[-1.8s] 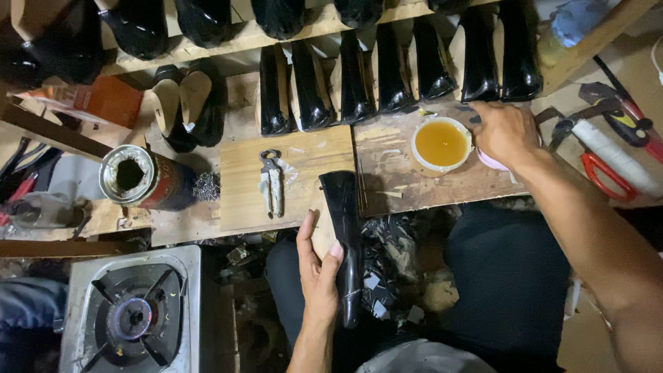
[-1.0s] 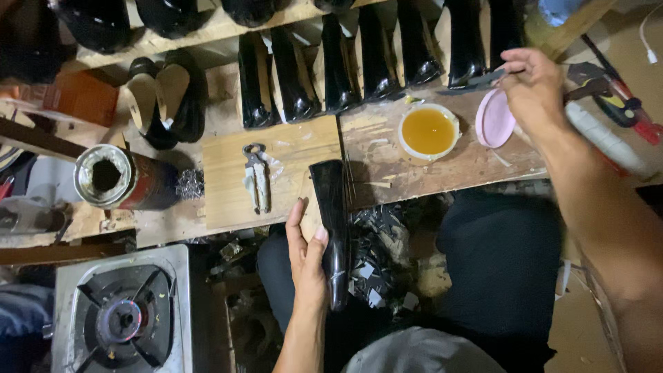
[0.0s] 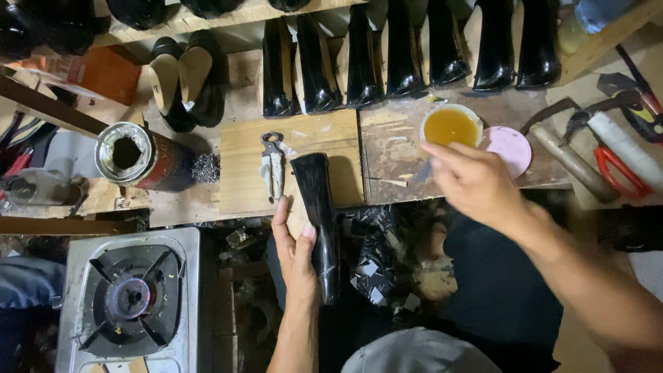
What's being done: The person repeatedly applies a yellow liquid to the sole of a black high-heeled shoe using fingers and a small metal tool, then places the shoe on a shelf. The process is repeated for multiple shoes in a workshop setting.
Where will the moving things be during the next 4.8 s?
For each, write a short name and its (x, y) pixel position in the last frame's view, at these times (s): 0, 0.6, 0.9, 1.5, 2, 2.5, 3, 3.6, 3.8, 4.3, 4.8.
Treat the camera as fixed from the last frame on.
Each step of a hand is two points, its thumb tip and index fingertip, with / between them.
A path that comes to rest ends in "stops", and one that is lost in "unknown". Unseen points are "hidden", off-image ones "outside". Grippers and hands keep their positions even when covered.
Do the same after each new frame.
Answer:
black shoe on wooden last: (314, 221) (326, 225) (338, 224) (355, 217) (361, 214) (348, 228) (343, 223) (342, 213) (340, 210) (349, 213) (358, 216)
thin metal rod: (368, 176) hidden hidden hidden (411, 170) (454, 201) (471, 194) (483, 140) stops
dark L-shaped flat piece: (422, 173) (391, 132) stops
left hand: (309, 230)/(286, 200) (327, 237)/(298, 206) (339, 235)/(310, 202) (357, 232)/(327, 198) (364, 228)/(333, 191) (347, 240)/(328, 199) (364, 227)/(325, 198) (358, 224)/(332, 196) (350, 220)/(326, 198) (349, 218)/(332, 196) (354, 217)/(348, 197)
right hand: (438, 167)/(423, 147) (386, 163)/(371, 132) (390, 153)/(379, 136) (386, 159)/(369, 141) (412, 178)/(410, 168) (463, 205)/(458, 188) (483, 195)/(478, 177) (491, 135)/(495, 115) (476, 133)/(483, 114) (472, 128)/(479, 113) (487, 131)/(492, 115)

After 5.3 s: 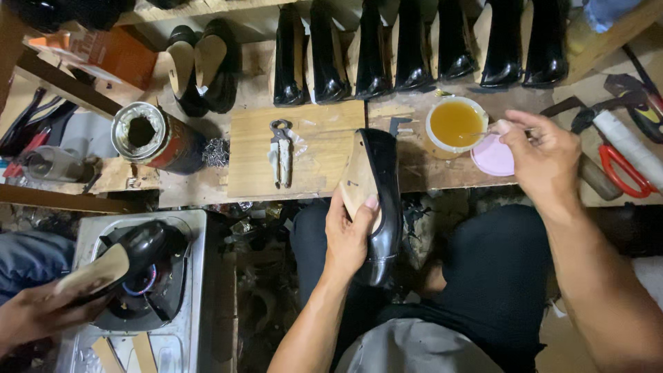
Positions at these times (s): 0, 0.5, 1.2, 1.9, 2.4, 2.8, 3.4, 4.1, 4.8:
black shoe on wooden last: (375, 200) (387, 194) (392, 193) stops
thin metal rod: (491, 132) (452, 247) (436, 252) (433, 257) (441, 260) (442, 260) (445, 260) (441, 258) (447, 256)
left hand: (372, 200)/(360, 175) (383, 194)/(372, 166) (384, 193)/(375, 168) (381, 197)/(383, 173) (378, 197)/(387, 170) (378, 198)/(384, 173) (390, 200)/(379, 169) (387, 200)/(380, 166) (378, 197)/(380, 173)
right hand: (501, 126)/(506, 111) (473, 244)/(464, 226) (462, 253)/(454, 235) (456, 259)/(449, 240) (465, 264)/(459, 245) (466, 262)/(460, 244) (467, 262)/(461, 242) (468, 259)/(459, 240) (471, 252)/(462, 237)

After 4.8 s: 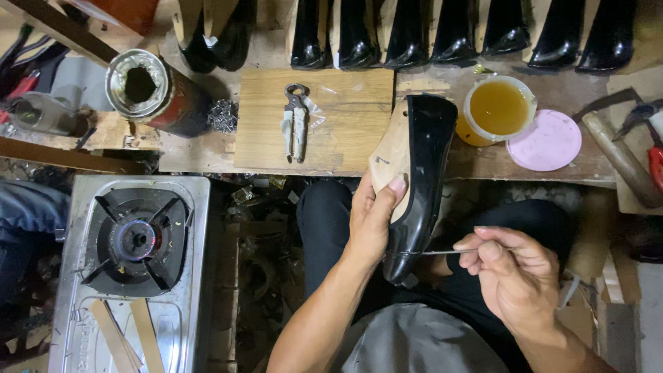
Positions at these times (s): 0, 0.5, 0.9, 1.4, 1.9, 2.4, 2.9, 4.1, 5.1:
black shoe on wooden last: (416, 181) (399, 177) (404, 185) (411, 185) (414, 189) (410, 190) (402, 192) (405, 189) (408, 187)
thin metal rod: (462, 251) (475, 249) (469, 243) (448, 251) (447, 255) (465, 247) (518, 117) (453, 245) (446, 247)
left hand: (398, 183)/(402, 156) (404, 189)/(369, 138) (411, 204)/(378, 149) (429, 212)/(397, 154) (434, 214)/(404, 157) (431, 213)/(402, 158) (419, 207)/(389, 156) (422, 201)/(391, 151) (426, 205)/(396, 152)
right hand: (490, 249)/(481, 232) (500, 248)/(496, 230) (484, 245)/(482, 219) (454, 252)/(453, 227) (453, 255)/(452, 231) (472, 247)/(474, 224) (524, 109)/(534, 93) (463, 240)/(458, 221) (455, 245)/(453, 223)

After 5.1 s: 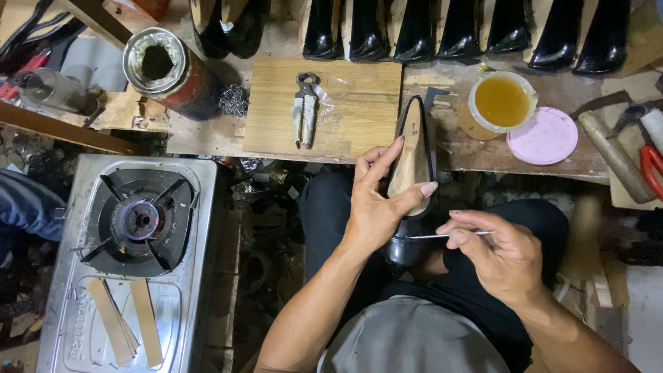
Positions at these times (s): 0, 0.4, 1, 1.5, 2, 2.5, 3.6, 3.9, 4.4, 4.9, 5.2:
black shoe on wooden last: (412, 176) (411, 175) (402, 177) (406, 176) (417, 183) (406, 185) (404, 193) (364, 201) (346, 200) (366, 208) (365, 214)
thin metal rod: (448, 235) (458, 234) (457, 229) (453, 234) (440, 235) (523, 161) (356, 264) (491, 130) hidden hidden hidden
left hand: (430, 193)/(402, 142) (429, 191)/(399, 142) (381, 172)/(384, 147) (387, 172)/(385, 144) (381, 174)/(418, 169) (391, 200)/(380, 155) (381, 200)/(389, 195) (318, 203)/(357, 186) (324, 196)/(355, 196) (335, 204)/(363, 192) (336, 211)/(361, 200)
right hand: (456, 233)/(454, 212) (477, 227)/(472, 209) (482, 229)/(477, 210) (471, 236)/(471, 215) (470, 232)/(461, 217) (541, 200)/(537, 172) (389, 282)/(366, 271) (444, 217)/(455, 172) (430, 135)/(435, 111) (426, 123)/(424, 103) (431, 122)/(431, 82)

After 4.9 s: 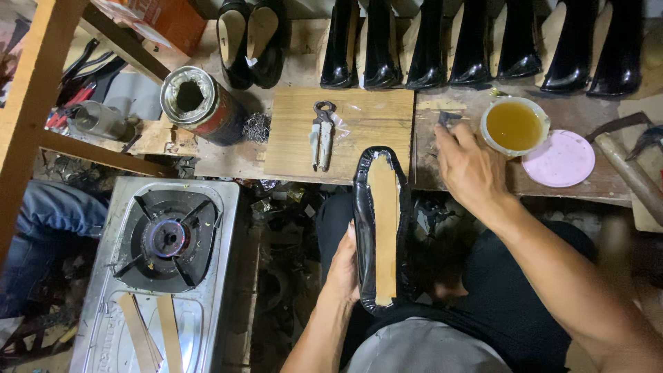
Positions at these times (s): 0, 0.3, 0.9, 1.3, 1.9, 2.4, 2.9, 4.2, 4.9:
black shoe on wooden last: (381, 228) (380, 234) (393, 245) (389, 246) (411, 256) (417, 262) (420, 246) (414, 237) (403, 252)
left hand: (351, 224)/(378, 212) (351, 230)/(376, 220) (357, 249)/(386, 218) (363, 240)/(384, 211) (395, 268)/(400, 223) (398, 263)/(414, 222) (400, 228)/(414, 204) (389, 217)/(406, 202) (375, 242)/(405, 215)
right hand: (440, 145)/(438, 126) (444, 144)/(444, 106) (443, 182)/(438, 156) (483, 154)/(514, 124) (464, 241)/(447, 214) (446, 242)/(426, 224) (436, 263)/(420, 247) (443, 256)/(435, 228) (500, 173)/(497, 183)

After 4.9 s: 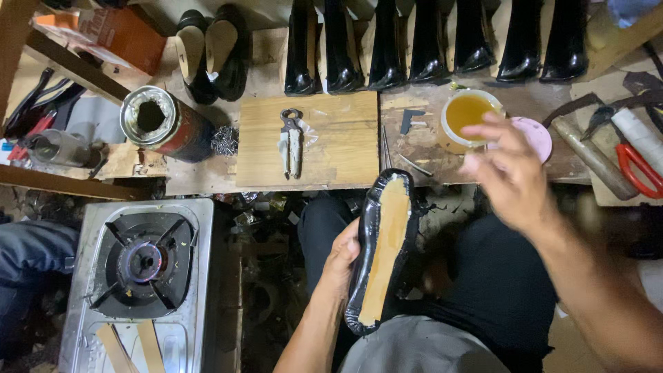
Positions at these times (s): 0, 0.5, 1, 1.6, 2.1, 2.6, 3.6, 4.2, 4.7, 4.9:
black shoe on wooden last: (382, 251) (396, 250) (391, 220) (396, 213) (373, 202) (369, 247) (399, 241) (399, 234) (389, 232) (380, 225)
left hand: (352, 244)/(382, 214) (371, 239)/(395, 210) (367, 204)/(385, 186) (369, 195)/(391, 189) (342, 203)/(356, 178) (335, 215)/(390, 211) (373, 230)/(387, 196) (374, 216)/(385, 190) (359, 214)/(376, 187) (346, 219)/(347, 185)
right hand: (467, 164)/(467, 174) (423, 229)/(402, 218) (402, 301)/(385, 282) (412, 304)/(391, 275) (405, 300)/(421, 235) (453, 163)/(470, 129) (412, 242)/(396, 224) (397, 295)/(380, 277) (396, 305)/(381, 277) (430, 273)/(417, 231)

